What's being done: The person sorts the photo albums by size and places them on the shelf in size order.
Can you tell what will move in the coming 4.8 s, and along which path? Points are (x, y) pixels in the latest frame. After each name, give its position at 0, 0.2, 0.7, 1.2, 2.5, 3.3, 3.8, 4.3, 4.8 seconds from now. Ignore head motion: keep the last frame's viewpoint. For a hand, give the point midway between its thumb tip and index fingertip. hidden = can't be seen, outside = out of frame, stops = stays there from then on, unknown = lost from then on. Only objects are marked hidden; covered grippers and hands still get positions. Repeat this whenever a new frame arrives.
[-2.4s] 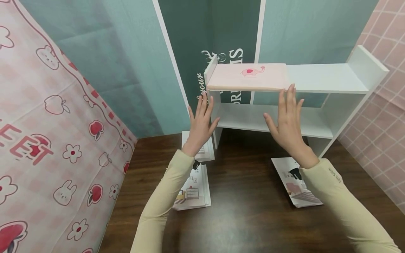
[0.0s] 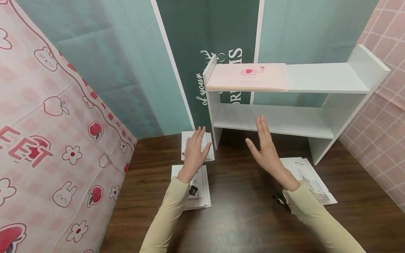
left hand: (211, 135) (210, 138) (207, 143) (206, 149) (204, 161) (202, 166) (198, 169) (193, 172) (188, 176)

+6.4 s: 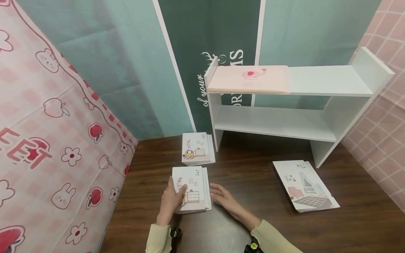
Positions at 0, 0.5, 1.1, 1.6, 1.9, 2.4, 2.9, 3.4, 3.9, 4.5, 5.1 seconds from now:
stack of small white illustrated albums: (190, 188) (191, 188) (191, 188) (193, 187) (195, 187) (199, 185) (203, 182) (208, 180) (211, 178) (214, 175) (216, 173)
left hand: (180, 183) (178, 185) (181, 185) (181, 185) (181, 185) (184, 184) (190, 182) (194, 180) (197, 179) (201, 176) (202, 173)
right hand: (214, 191) (215, 191) (214, 192) (214, 197) (216, 198) (221, 197) (226, 193) (230, 191) (233, 189) (237, 187) (239, 185)

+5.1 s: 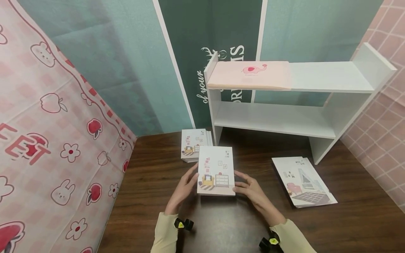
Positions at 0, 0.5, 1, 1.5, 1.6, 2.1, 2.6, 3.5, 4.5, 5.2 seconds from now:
stack of small white illustrated albums: (216, 170) (219, 165) (221, 163) (222, 161) (223, 160) (224, 157) (226, 154) (228, 147) (229, 140) (227, 137)
left hand: (201, 170) (204, 165) (206, 162) (207, 160) (207, 159) (209, 156) (210, 153) (213, 144) (214, 136) (212, 133)
right hand: (238, 182) (240, 178) (243, 176) (244, 174) (244, 174) (246, 171) (248, 168) (251, 161) (252, 154) (249, 153)

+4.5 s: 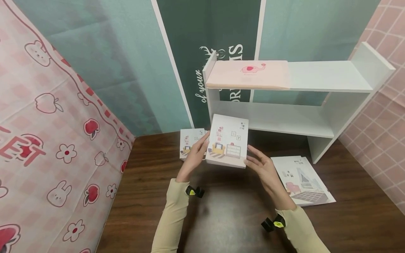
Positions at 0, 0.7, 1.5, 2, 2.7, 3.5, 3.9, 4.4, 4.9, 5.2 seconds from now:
stack of small white illustrated albums: (228, 140) (226, 137) (227, 135) (227, 135) (227, 133) (228, 131) (228, 129) (229, 128) stops
left hand: (213, 136) (211, 133) (211, 135) (217, 142) (217, 145) (217, 142) (216, 141) (216, 141) stops
right hand: (251, 154) (248, 153) (244, 155) (243, 156) (244, 153) (245, 149) (245, 147) (244, 147) stops

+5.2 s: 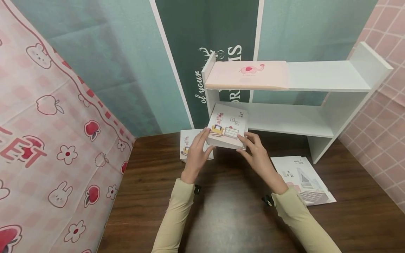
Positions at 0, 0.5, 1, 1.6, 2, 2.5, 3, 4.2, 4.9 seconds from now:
stack of small white illustrated albums: (228, 125) (228, 124) (228, 123) (228, 121) (228, 120) (229, 120) (229, 119) (229, 116) (229, 115)
right hand: (243, 144) (243, 142) (243, 141) (243, 139) (244, 139) (244, 138) (244, 137) stops

